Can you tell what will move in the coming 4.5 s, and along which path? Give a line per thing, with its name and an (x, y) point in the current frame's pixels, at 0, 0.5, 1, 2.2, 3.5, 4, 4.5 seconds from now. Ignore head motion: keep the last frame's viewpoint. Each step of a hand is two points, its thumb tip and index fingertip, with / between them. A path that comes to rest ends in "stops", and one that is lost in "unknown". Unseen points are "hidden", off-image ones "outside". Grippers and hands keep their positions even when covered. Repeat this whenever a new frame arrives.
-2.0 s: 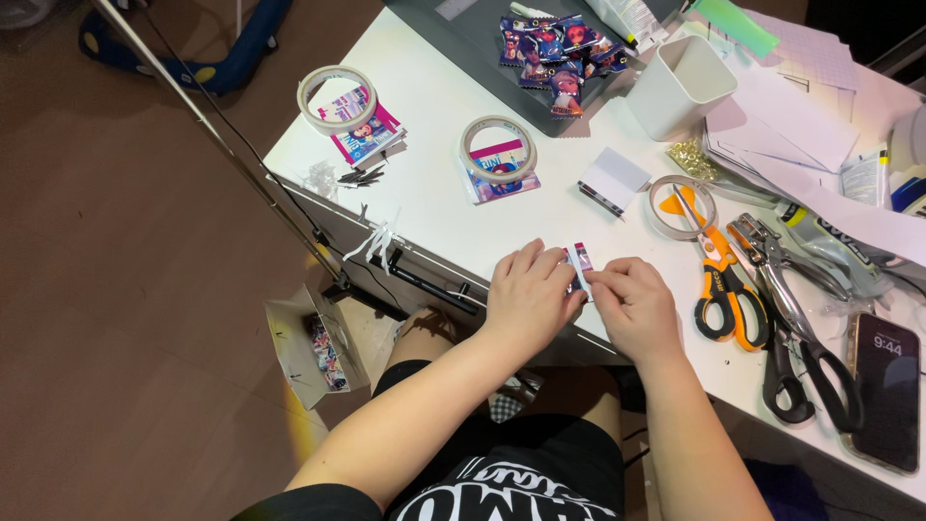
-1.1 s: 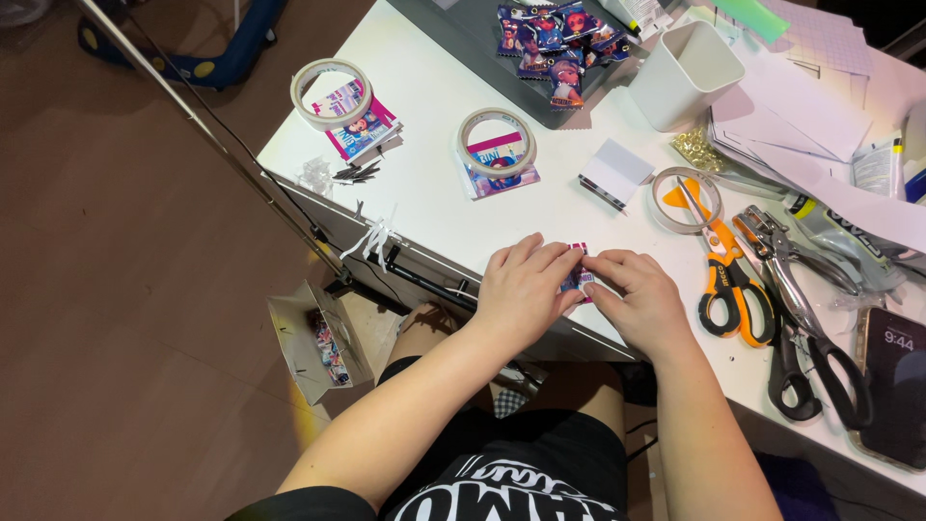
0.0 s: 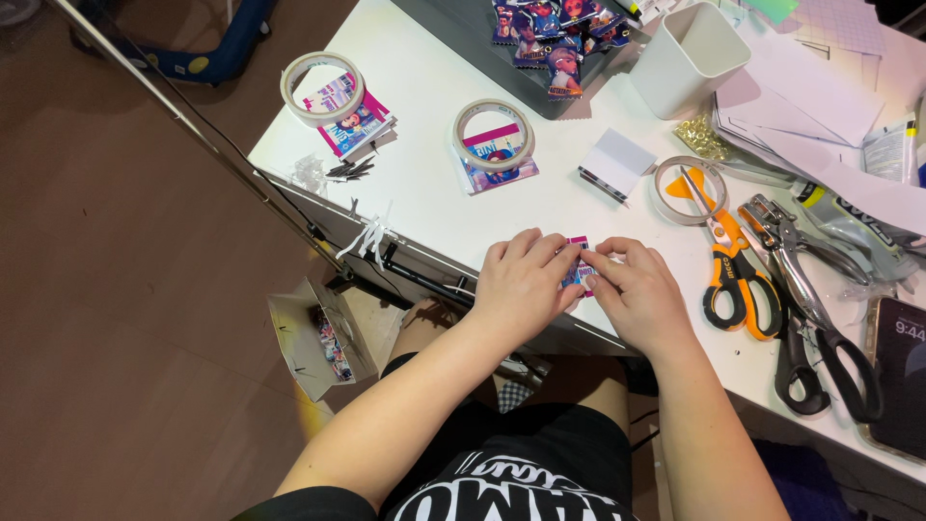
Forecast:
pink and blue printed paper wrapper: (577, 268) (580, 268) (580, 268) (579, 267) (583, 266) (585, 269) (590, 327)
left hand: (577, 287)/(576, 249) (574, 285)/(576, 249) (574, 284)/(576, 249) (584, 277)/(574, 253) (581, 281)/(572, 251) (580, 282)/(573, 255) (587, 325)/(559, 340)
right hand: (589, 278)/(584, 251) (590, 283)/(588, 246) (588, 284)/(586, 248) (595, 279)/(587, 249) (601, 289)/(617, 235) (591, 240)/(602, 223) (598, 329)/(597, 311)

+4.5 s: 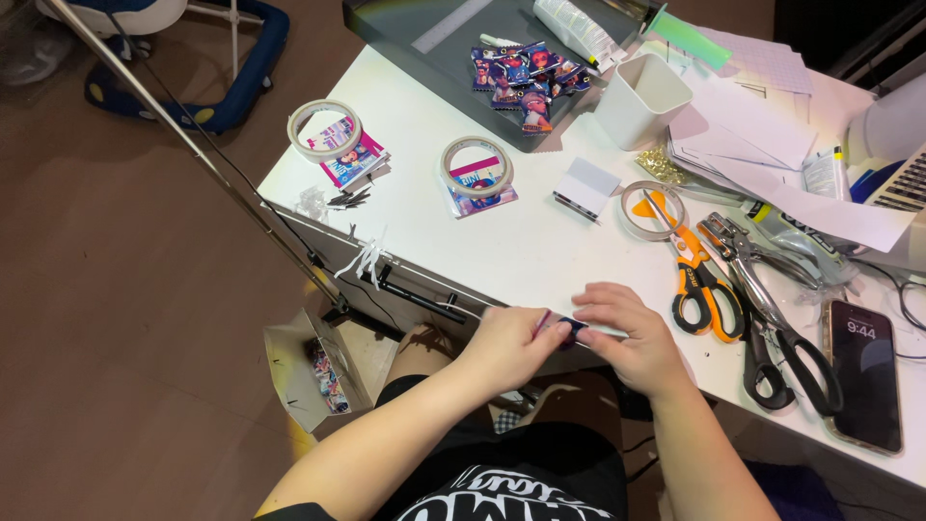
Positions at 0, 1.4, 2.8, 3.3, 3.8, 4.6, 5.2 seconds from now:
pink and blue printed paper wrapper: (569, 330) (557, 339) (575, 195) stops
pink and blue printed paper wrapper: (479, 187) (479, 187) (479, 187) (481, 183) (487, 187) (483, 193) (566, 257)
left hand: (565, 328)/(542, 345) (560, 295)/(553, 308) (487, 221)/(486, 207) (477, 213)/(471, 209) (476, 194)/(476, 195) (461, 216)/(468, 224) (556, 281)/(555, 258)
right hand: (577, 332)/(574, 316) (578, 333)/(575, 342) (592, 214)/(593, 203) (545, 326)/(524, 312) unknown

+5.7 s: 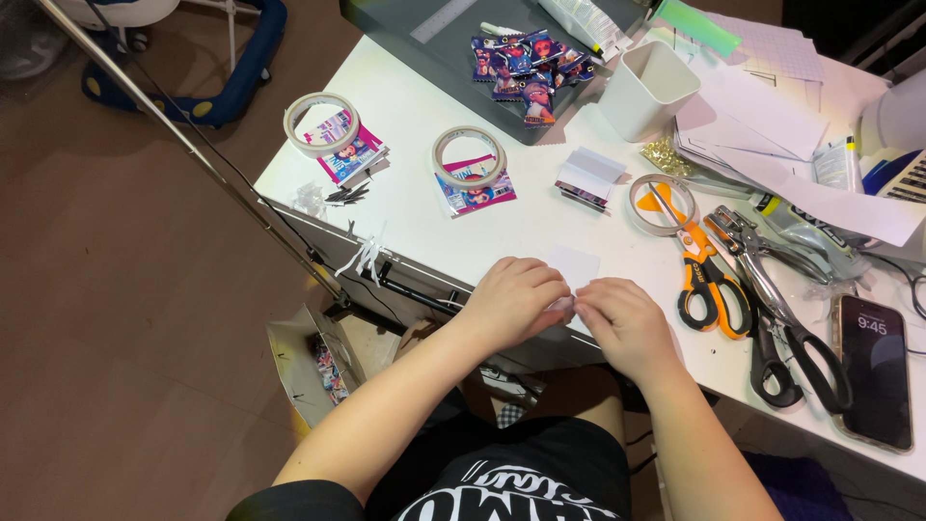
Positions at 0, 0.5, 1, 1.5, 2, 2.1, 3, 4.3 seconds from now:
left hand: (564, 319)/(564, 294) (553, 262)/(556, 251) (573, 308)/(572, 297) (557, 276)/(562, 268) (555, 282)/(554, 277) (554, 283)/(549, 278) (564, 294)/(561, 278) (560, 293)/(559, 278)
right hand: (580, 303)/(578, 299) (626, 273)/(622, 261) (587, 305)/(581, 298) (579, 291)/(579, 272) (580, 281)/(581, 264) (578, 281)/(585, 273) (579, 300)/(580, 290) (570, 275)/(581, 275)

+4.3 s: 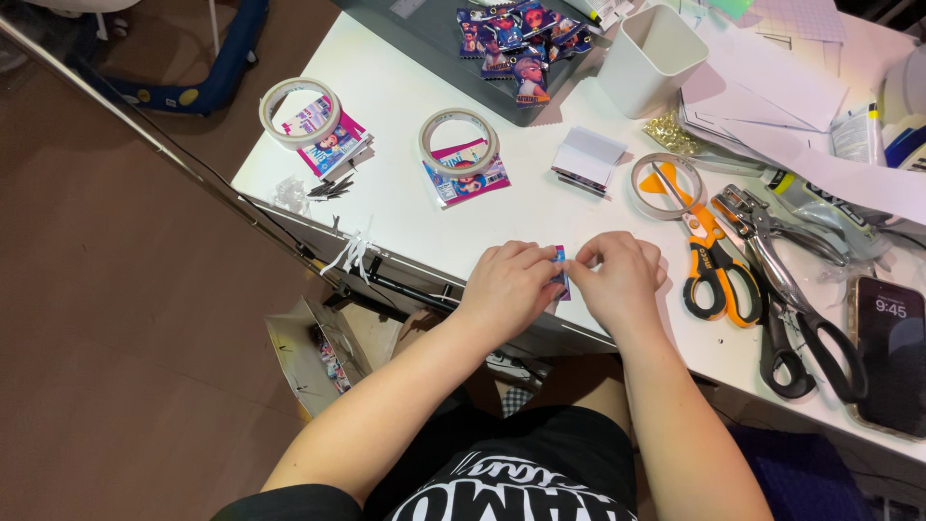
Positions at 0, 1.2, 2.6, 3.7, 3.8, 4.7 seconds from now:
right hand: (568, 266)/(580, 266) (559, 317)/(567, 300) (576, 303)/(579, 300) (578, 283)/(584, 285) (578, 281)/(584, 284) (554, 307)/(559, 288)

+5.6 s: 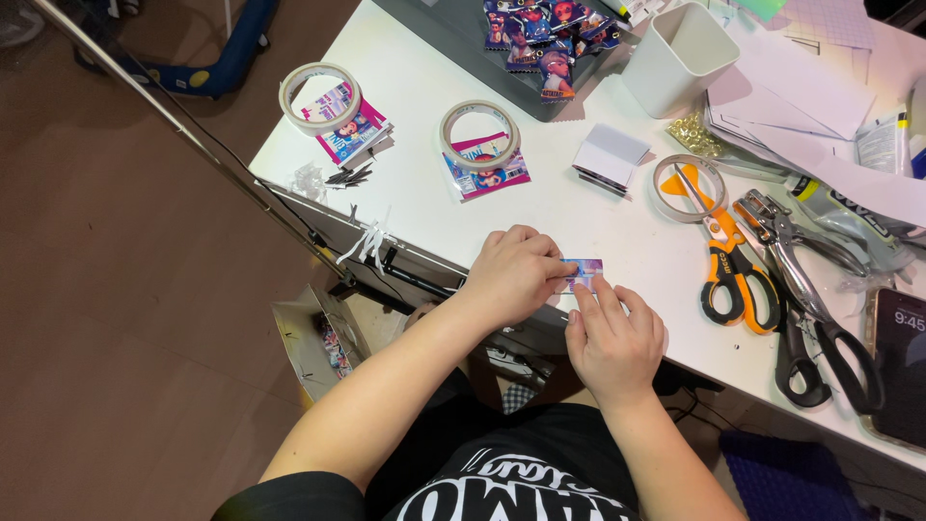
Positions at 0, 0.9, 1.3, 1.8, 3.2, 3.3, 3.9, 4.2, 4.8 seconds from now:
pink and blue printed paper wrapper: (577, 275) (578, 277) (579, 280) (579, 280) (581, 280) (581, 280) (582, 279) (575, 279) (582, 316)
left hand: (562, 281)/(567, 275) (563, 284)/(568, 268) (564, 285)/(568, 274) (563, 284)/(566, 275) (562, 287)/(564, 287) (562, 287)/(564, 288) (564, 288)/(565, 289) (543, 297)/(572, 296) (569, 302)/(566, 302)
right hand: (577, 309)/(580, 284) (577, 312)/(579, 288) (570, 312)/(581, 292) (571, 310)/(580, 289) (602, 298)/(606, 279) (596, 298)/(604, 274) (591, 301)/(598, 262) (591, 297)/(592, 274) (585, 310)/(584, 310)

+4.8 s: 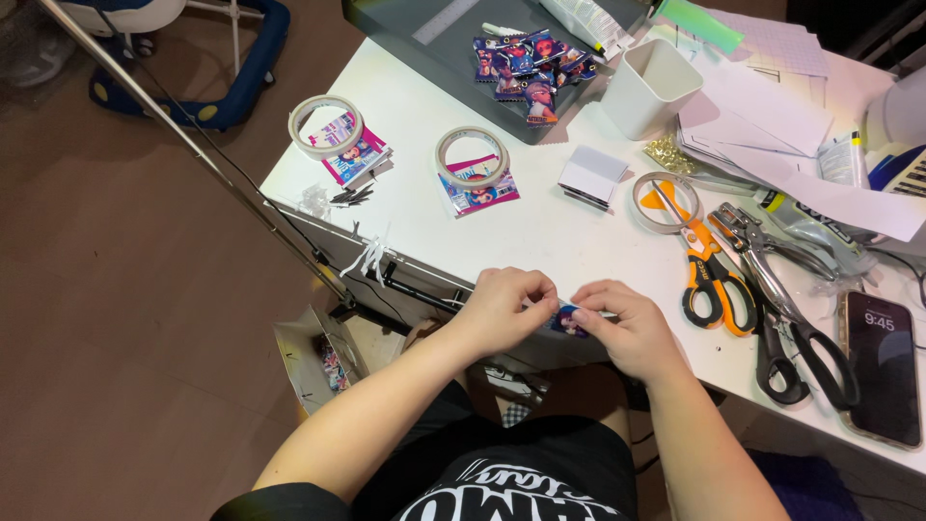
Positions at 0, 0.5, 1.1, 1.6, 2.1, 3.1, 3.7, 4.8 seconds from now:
pink and blue printed paper wrapper: (570, 320) (590, 331) (575, 322) (575, 296) stops
left hand: (558, 306)/(555, 307) (563, 305)/(562, 300) (577, 291)/(570, 297) (560, 290)/(564, 278) (563, 287)/(560, 276) (567, 297)/(567, 277) (565, 296)/(566, 273) (558, 290)/(554, 247)
right hand: (573, 314)/(572, 315) (602, 314)/(599, 330) (594, 317)/(589, 328) (582, 310)/(584, 304) (582, 299)/(579, 281) stops

